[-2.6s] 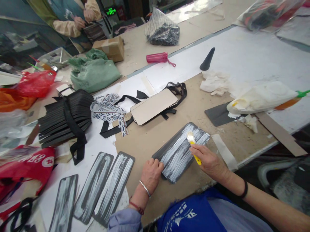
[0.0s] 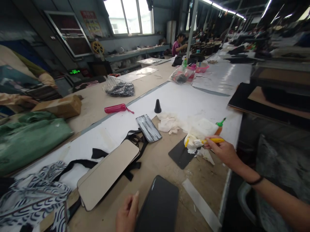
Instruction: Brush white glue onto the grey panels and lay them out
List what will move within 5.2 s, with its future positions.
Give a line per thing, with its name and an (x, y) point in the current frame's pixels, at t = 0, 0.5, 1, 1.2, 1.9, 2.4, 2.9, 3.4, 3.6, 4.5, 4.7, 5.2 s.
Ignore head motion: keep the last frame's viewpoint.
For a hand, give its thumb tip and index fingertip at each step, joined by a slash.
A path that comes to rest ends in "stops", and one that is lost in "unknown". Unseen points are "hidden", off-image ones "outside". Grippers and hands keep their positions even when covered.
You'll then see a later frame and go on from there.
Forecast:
yellow-handled glue brush: (207, 141) (195, 142) (207, 165) (165, 227) outside (173, 177) (183, 231) outside outside outside outside outside
grey rounded panel: (158, 208) (162, 200) (166, 193) (166, 191) (170, 188) (166, 197) (163, 195) (164, 189) (163, 193) (166, 186) (167, 184) (169, 183)
right hand: (208, 139)/(206, 140) (195, 143)/(194, 142) (205, 160)/(203, 163) (164, 227)/(166, 213) outside/(144, 222) (171, 174)/(173, 173) outside/(181, 217) outside (172, 231)/(174, 221) outside outside outside

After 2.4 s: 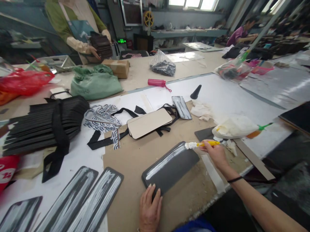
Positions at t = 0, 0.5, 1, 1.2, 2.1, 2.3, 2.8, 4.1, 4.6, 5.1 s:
yellow-handled glue brush: (202, 144) (209, 168) (177, 187) (195, 171) (173, 208) (160, 221) (174, 185) (193, 168) (181, 164) (149, 202)
left hand: (158, 198)/(160, 190) (152, 201)/(159, 190) (151, 198)/(157, 195) (151, 199)/(157, 195) (147, 192)/(155, 186) (146, 190)/(155, 183) (144, 202)/(154, 197) (156, 201)/(158, 196) stops
right hand: (202, 141)/(202, 142) (210, 165)/(208, 163) (179, 184)/(177, 183) (197, 168)/(195, 168) (176, 214)/(167, 209) (164, 231)/(154, 230) (175, 185)/(173, 183) (193, 170)/(187, 165) (183, 170)/(175, 169) (154, 203)/(143, 207)

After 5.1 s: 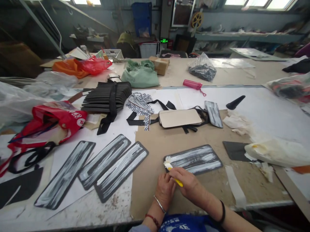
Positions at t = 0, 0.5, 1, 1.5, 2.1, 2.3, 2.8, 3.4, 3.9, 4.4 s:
yellow-handled glue brush: (173, 175) (186, 173) (228, 168) (219, 173) (215, 182) (194, 190) (209, 188) (225, 186) (217, 183) (235, 169)
grey rounded panel: (192, 160) (191, 162) (192, 164) (193, 163) (195, 162) (197, 163) (196, 168) (197, 169) (196, 163) (195, 162)
left hand: (174, 180)/(176, 179) (174, 181)/(174, 178) (174, 183)/(175, 178) (166, 175)/(168, 170) (174, 173)/(170, 174) (174, 174)/(170, 175) (174, 174)/(170, 175) (176, 178)/(171, 177) (177, 173)/(172, 174) (176, 174)/(172, 174)
right hand: (177, 177)/(168, 176) (189, 173)/(187, 171) (227, 170)/(223, 166) (221, 175)/(214, 170) (220, 187)/(210, 183) (200, 197)/(190, 197) (214, 193)/(208, 187) (228, 186)/(221, 184) (222, 182)/(213, 180) (235, 171)/(231, 168)

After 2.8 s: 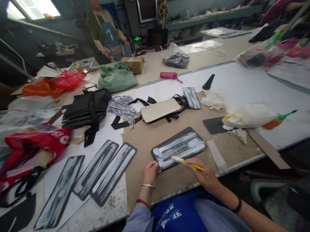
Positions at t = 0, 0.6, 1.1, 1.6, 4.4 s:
yellow-handled glue brush: (187, 164) (202, 158) (191, 157) (208, 141) (202, 129)
left hand: (161, 162)/(158, 164) (162, 164)/(159, 165) (162, 160)/(159, 162) (161, 161)/(159, 162) (159, 154)/(158, 157)
right hand: (192, 166)/(187, 163) (203, 157)/(200, 157) (193, 155)/(190, 155) (208, 142)/(206, 142) (202, 127)/(201, 127)

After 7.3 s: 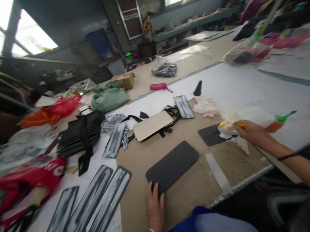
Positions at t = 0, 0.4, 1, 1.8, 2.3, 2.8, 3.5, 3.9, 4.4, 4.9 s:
yellow-handled glue brush: (233, 126) (228, 144) (157, 169) (199, 141) (190, 178) (162, 204) (159, 183) (185, 163) (188, 168) (174, 180)
left hand: (158, 194)/(157, 184) (158, 196)/(159, 188) (158, 196)/(160, 189) (157, 196)/(160, 189) (157, 195)/(158, 188) (147, 195)/(155, 187) (152, 200)/(158, 190) (155, 199)/(157, 190) (154, 198)/(158, 189) unknown
right hand: (234, 127)/(234, 128) (218, 143)/(221, 146) (156, 165)/(160, 164) (199, 139)/(199, 140) (190, 181)/(184, 176) (164, 206)/(160, 202) (160, 182)/(160, 180) (184, 160)/(186, 160) (188, 168)/(185, 164) (176, 181)/(170, 179)

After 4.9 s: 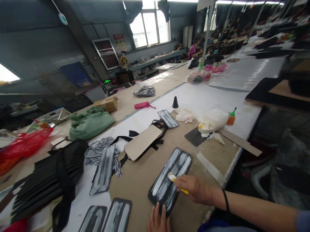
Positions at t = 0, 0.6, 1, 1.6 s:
yellow-handled glue brush: (178, 184) (165, 208) (174, 199) (186, 152)
right hand: (180, 184)/(175, 184) (168, 215)/(163, 219) (177, 198)/(173, 196) (186, 155)/(183, 154)

